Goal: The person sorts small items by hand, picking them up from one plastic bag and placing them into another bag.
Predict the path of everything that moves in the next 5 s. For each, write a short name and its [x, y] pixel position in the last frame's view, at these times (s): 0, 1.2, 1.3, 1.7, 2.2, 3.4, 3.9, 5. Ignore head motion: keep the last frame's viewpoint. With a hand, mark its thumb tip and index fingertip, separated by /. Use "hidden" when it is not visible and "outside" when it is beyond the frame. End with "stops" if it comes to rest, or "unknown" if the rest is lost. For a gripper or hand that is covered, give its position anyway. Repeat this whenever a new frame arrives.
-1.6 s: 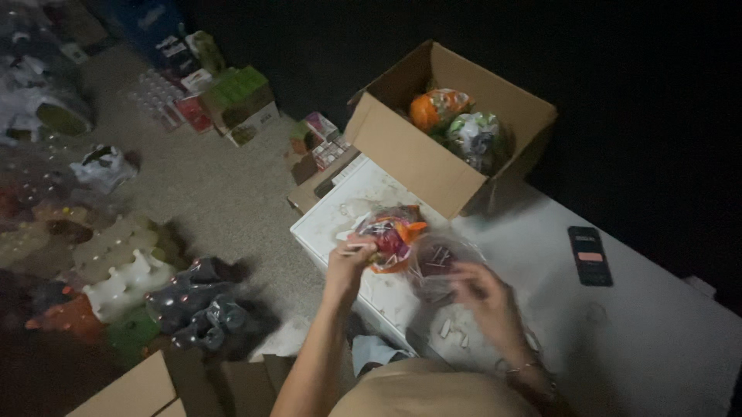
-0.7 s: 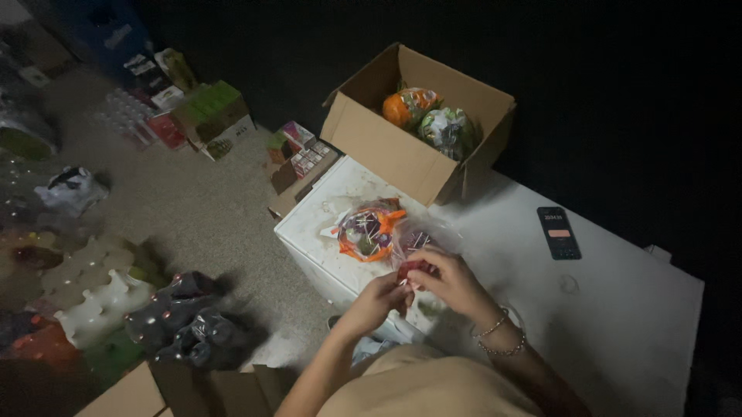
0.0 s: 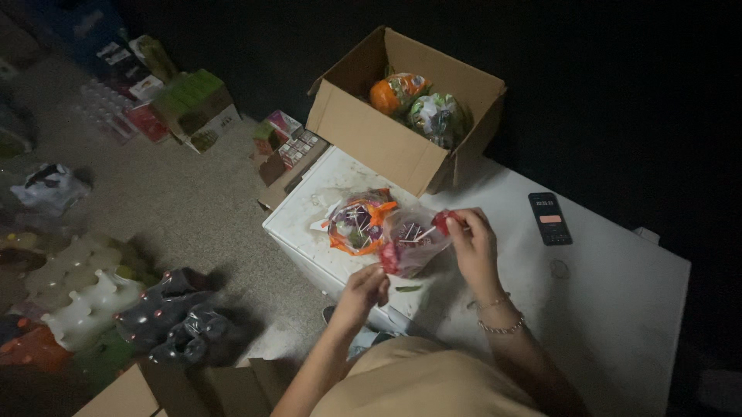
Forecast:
red lollipop: [441, 222] [407, 231] [407, 231] [407, 231] [407, 231] hidden hidden hidden
green lollipop: [407, 288] [429, 225] [420, 230] [424, 234] [428, 238] stops
red lollipop: [390, 259] [339, 251] [344, 252] [371, 257] [383, 273] [410, 222] stops
left hand: [385, 270]/[392, 276] [341, 268]/[357, 263] [345, 269]/[359, 268] [368, 276]/[373, 280] [380, 286]/[382, 284] [420, 246]/[422, 242] [369, 232]/[361, 226] [350, 230]/[353, 235]
right hand: [449, 214]/[448, 215] [434, 234]/[430, 229] [428, 236]/[421, 227] [399, 257]/[394, 242] [392, 273]/[390, 266] [443, 248]/[442, 243] [448, 226]/[448, 223] [446, 238]/[440, 232]

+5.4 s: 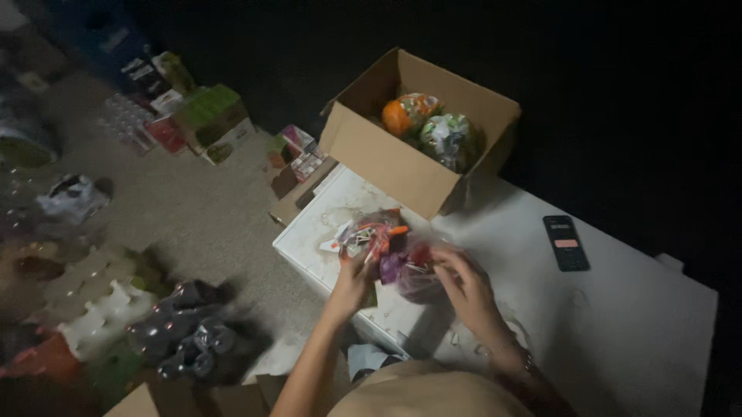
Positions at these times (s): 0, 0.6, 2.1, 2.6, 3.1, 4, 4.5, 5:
purple lollipop: [391, 269] [388, 315] [379, 324] [403, 332] [365, 307] [423, 262] stops
green lollipop: [369, 297] [363, 348] [360, 353] hidden hidden [365, 340] [375, 332] [442, 266]
red lollipop: hidden [375, 291] [368, 301] [416, 288] [417, 265] hidden hidden hidden
left hand: [381, 258]/[390, 258] [375, 302]/[378, 311] [370, 311]/[381, 302] [395, 320]/[392, 330] [355, 304]/[361, 310] [363, 299]/[369, 303] [364, 297]/[366, 305] [351, 296]/[353, 294]
right hand: [436, 265]/[433, 252] [434, 256]/[436, 244] [429, 264]/[427, 250] [414, 283]/[404, 270] [420, 256]/[420, 242] [433, 262]/[431, 256] [387, 332]/[384, 325] [450, 262]/[449, 263]

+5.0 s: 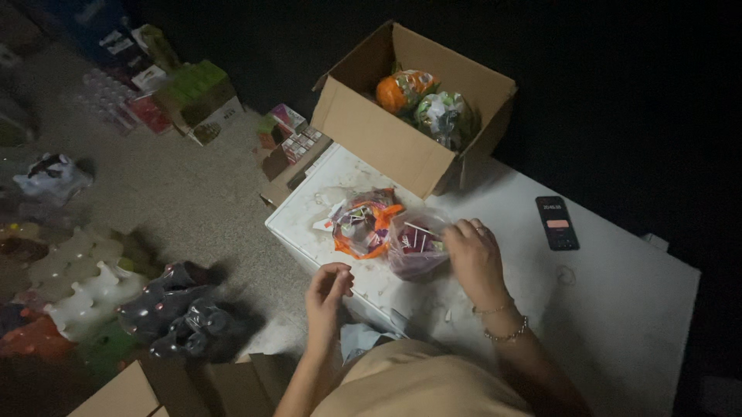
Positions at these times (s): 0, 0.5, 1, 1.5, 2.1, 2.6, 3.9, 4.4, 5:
green lollipop: hidden hidden hidden hidden [385, 245] [394, 289] [432, 246] stops
purple lollipop: hidden hidden hidden hidden [375, 234] [377, 278] [401, 290] [413, 238] [410, 240]
red lollipop: hidden hidden hidden hidden hidden hidden [378, 270] [357, 260] [400, 280]
left hand: [347, 272]/[349, 270] [374, 245]/[368, 224] [377, 234]/[376, 221] [373, 242]/[370, 229] [360, 240]/[365, 235] [355, 282]/[356, 283] [371, 296]/[371, 294] [349, 289]/[351, 285] [382, 301]/[383, 297]
right hand: [446, 238]/[445, 239] [424, 241]/[423, 232] [446, 245]/[444, 240] [443, 247]/[441, 241] [434, 261]/[431, 254] [400, 296]/[399, 278] [407, 289]/[405, 277] [419, 242]/[420, 228] [409, 284]/[399, 272]

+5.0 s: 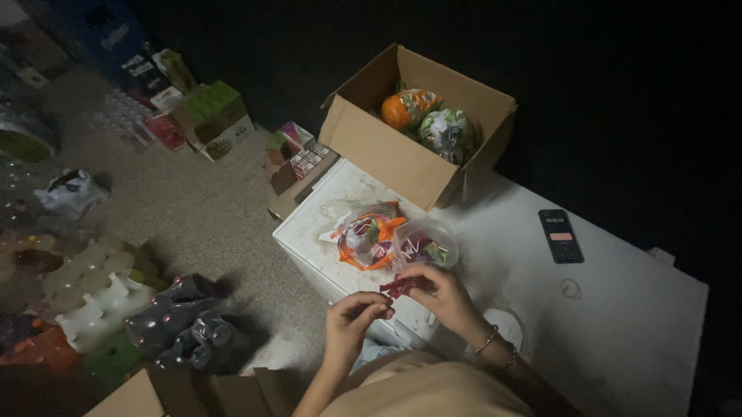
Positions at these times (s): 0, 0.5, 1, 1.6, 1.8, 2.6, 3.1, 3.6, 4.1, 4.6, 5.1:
orange and clear plastic candy bag: [370, 237] [370, 237] [370, 237] [370, 237] [370, 237] [363, 234] [368, 237] [370, 215] [367, 225] stops
red lollipop: [401, 285] [441, 240] [425, 247] hidden hidden hidden hidden hidden hidden hidden hidden
dark red lollipop: [388, 290] [351, 267] [408, 285] [428, 250] [429, 251] [429, 251] [429, 251] [429, 251] [429, 251] hidden hidden
red lollipop: hidden hidden hidden hidden hidden hidden hidden hidden hidden [387, 239] [432, 261]
green lollipop: hidden hidden hidden hidden hidden hidden hidden hidden hidden [358, 240] [361, 295]
left hand: [384, 306]/[385, 302] [348, 291]/[357, 281] [386, 310]/[402, 307] [363, 291]/[374, 288] [363, 283]/[370, 275] [378, 244]/[372, 241] [370, 247]/[370, 239] [374, 205]/[379, 203] [379, 221]/[373, 216] [366, 252]/[368, 259] [368, 308]/[370, 314]
right hand: [410, 289]/[400, 277] [444, 246]/[440, 241] [412, 297]/[403, 276] [443, 249]/[440, 241] [455, 244]/[454, 240] [477, 240]/[473, 239] [473, 239]/[468, 238] [462, 249]/[458, 246] [445, 265]/[440, 261] [431, 271]/[426, 266] [436, 265]/[432, 261]

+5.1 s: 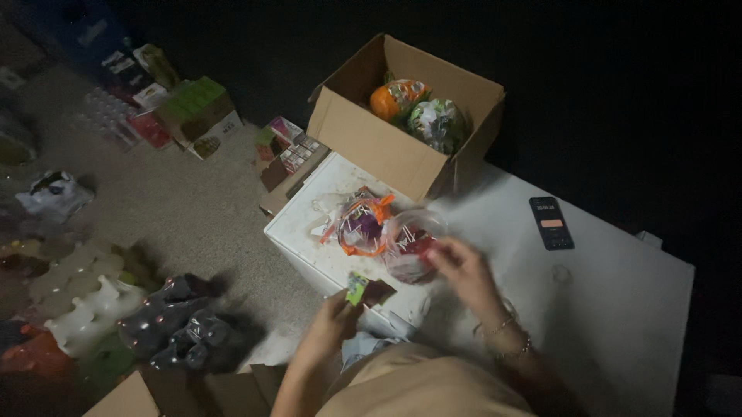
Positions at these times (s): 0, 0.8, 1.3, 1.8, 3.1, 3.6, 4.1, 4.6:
red lollipop: [427, 251] [412, 245] [412, 245] hidden hidden hidden hidden hidden
green lollipop: hidden [387, 297] [406, 283] [415, 231] [409, 244] stops
red lollipop: hidden [369, 300] [360, 291] [362, 288] [409, 235] [416, 236] hidden hidden
dark red lollipop: [378, 292] [354, 304] [340, 298] [340, 295] [342, 286] [381, 300] [430, 236] [430, 244]
green lollipop: [357, 288] [344, 302] [325, 293] [326, 292] [329, 286] [363, 300] [329, 284] [378, 304]
left hand: [364, 301]/[366, 307] [355, 310]/[372, 314] [346, 303]/[360, 304] [345, 299]/[360, 300] [340, 298]/[347, 306] [367, 307]/[376, 325] [339, 299]/[349, 305] [381, 319]/[384, 322]
right hand: [431, 256]/[427, 252] [396, 301]/[382, 283] [420, 282]/[412, 270] [417, 233]/[420, 237] [414, 241]/[410, 229] [380, 303]/[375, 294] [426, 235]/[430, 226] [385, 308]/[378, 304]

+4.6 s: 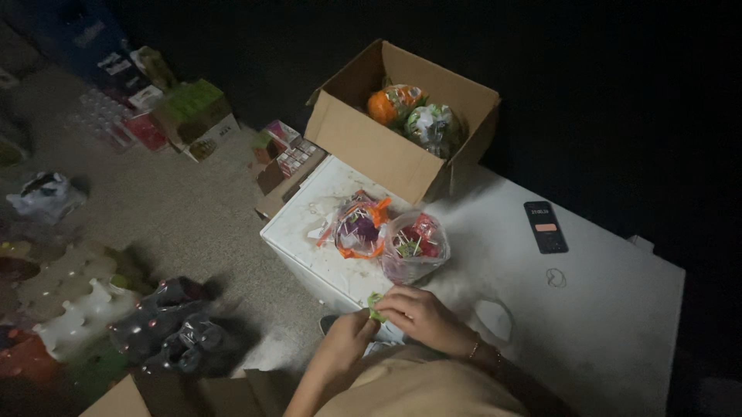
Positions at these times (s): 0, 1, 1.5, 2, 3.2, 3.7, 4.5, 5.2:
green lollipop: [376, 306] [406, 243] [406, 243] [406, 243] [406, 243] [406, 243] hidden hidden
red lollipop: hidden hidden hidden hidden [388, 273] [409, 285] [417, 255] [417, 255]
purple lollipop: hidden hidden hidden hidden [391, 288] [385, 307] [375, 306] [355, 312]
green lollipop: hidden hidden hidden hidden hidden [381, 281] [369, 289] [346, 290]
left hand: [378, 320]/[381, 324] [372, 236]/[368, 235] [375, 235]/[376, 236] [365, 216]/[365, 215] [369, 274]/[370, 267] [364, 299]/[364, 288] [349, 309]/[351, 299] [333, 313]/[332, 303]
right hand: [382, 310]/[376, 306] [443, 242]/[436, 236] [447, 243]/[439, 235] [440, 248]/[430, 243] [397, 282]/[403, 272] [420, 279]/[419, 284] [392, 314]/[389, 293] [421, 292]/[418, 287]

